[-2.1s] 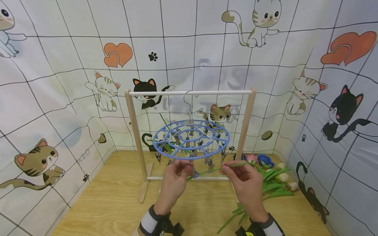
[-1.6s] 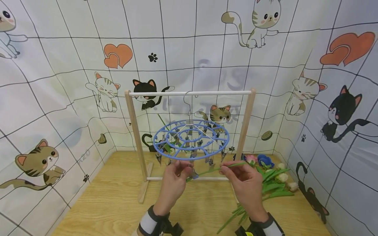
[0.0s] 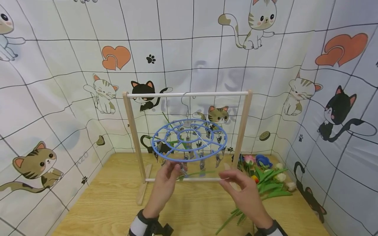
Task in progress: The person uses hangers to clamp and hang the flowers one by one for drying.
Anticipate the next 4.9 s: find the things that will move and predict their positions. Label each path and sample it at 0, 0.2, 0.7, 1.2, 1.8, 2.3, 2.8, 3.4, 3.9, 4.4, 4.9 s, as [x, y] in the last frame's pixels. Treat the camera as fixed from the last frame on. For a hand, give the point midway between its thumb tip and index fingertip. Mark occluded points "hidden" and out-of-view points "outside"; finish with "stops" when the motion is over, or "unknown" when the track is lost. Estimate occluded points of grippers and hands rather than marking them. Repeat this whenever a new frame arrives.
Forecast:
pale blue tulip: [190, 174] [183, 175] [167, 175] [156, 177] [153, 175] [162, 171] stops
orange tulip: [238, 210] [238, 210] [238, 210] [238, 210] [238, 210] [238, 209] [239, 198] [241, 186] [241, 172] [241, 172] [233, 171]
left hand: [185, 164] [182, 163] [176, 159] [170, 157] [161, 160] [161, 174] [178, 186] [202, 178] [199, 171] [202, 172] [206, 168]
right hand: [222, 179] [223, 180] [231, 182] [244, 184] [253, 195] [241, 209] [242, 199] [245, 181] [248, 170] [245, 166] [237, 169]

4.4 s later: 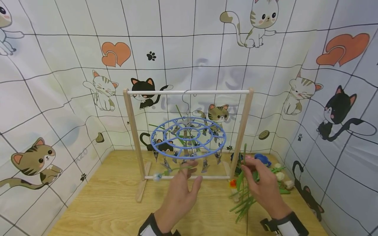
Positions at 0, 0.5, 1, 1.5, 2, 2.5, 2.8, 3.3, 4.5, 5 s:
orange tulip: [242, 170] [234, 169] [227, 170] [220, 173] [213, 175] [206, 178] [202, 177] [199, 176] [197, 177] [194, 175]
left hand: [202, 170] [207, 166] [207, 165] [200, 166] [191, 165] [188, 166] [186, 169] [188, 169] [190, 168] [186, 165]
right hand: [245, 164] [237, 167] [230, 170] [226, 170] [222, 172] [215, 172] [212, 173] [210, 172] [207, 176] [209, 178]

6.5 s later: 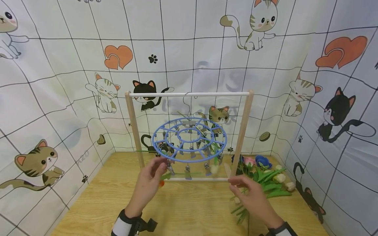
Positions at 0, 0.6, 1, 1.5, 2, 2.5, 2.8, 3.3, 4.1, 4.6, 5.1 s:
pink rose: [249, 174] [249, 174] [248, 177] [250, 178] [252, 176] [253, 172] [251, 172] [246, 172] [237, 174] [234, 176] [229, 179]
left hand: [169, 162] [164, 174] [171, 185] [181, 192] [192, 196] [209, 194] [212, 190] [209, 171] [194, 163] [183, 165] [178, 177]
right hand: [231, 184] [251, 204] [249, 208] [248, 207] [247, 192] [243, 179] [240, 177] [241, 171] [245, 169] [244, 172] [237, 175]

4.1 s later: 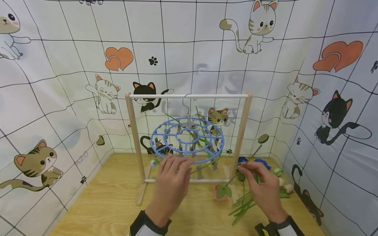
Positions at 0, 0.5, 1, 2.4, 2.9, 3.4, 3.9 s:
pink rose: [236, 174] [232, 176] [226, 181] [199, 181] [196, 180] [192, 181] [191, 181]
left hand: [193, 164] [182, 166] [177, 178] [186, 170] stops
right hand: [244, 170] [243, 173] [236, 176] [213, 175] [210, 174] [206, 174] [205, 174]

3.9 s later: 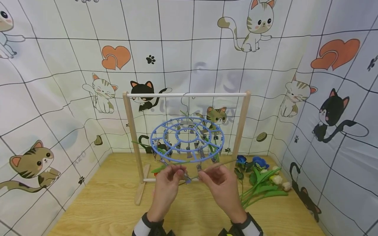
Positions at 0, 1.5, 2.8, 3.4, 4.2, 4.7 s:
pink rose: [190, 180] [166, 167] [161, 165] stops
white tulip: hidden hidden [251, 190] [251, 189] [247, 178] [242, 177]
left hand: [186, 170] [175, 165] [165, 182] [187, 197] [205, 195] [203, 183]
right hand: [204, 173] [217, 182] [245, 204] [245, 204] [241, 174] [244, 165]

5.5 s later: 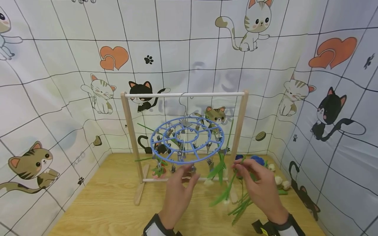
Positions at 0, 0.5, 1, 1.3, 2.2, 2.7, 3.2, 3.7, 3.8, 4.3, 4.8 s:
white tulip: [232, 181] [219, 183] [207, 182] [202, 181] [199, 179] stops
left hand: [199, 170] [199, 169] [197, 173] [194, 172] [192, 171] [192, 172] [193, 171] [190, 172] [189, 173] [188, 185] [201, 196]
right hand: [238, 168] [231, 171] [230, 170] [227, 171] [221, 171] [220, 172] [220, 173] [225, 175] [227, 177] [248, 197] [247, 202]

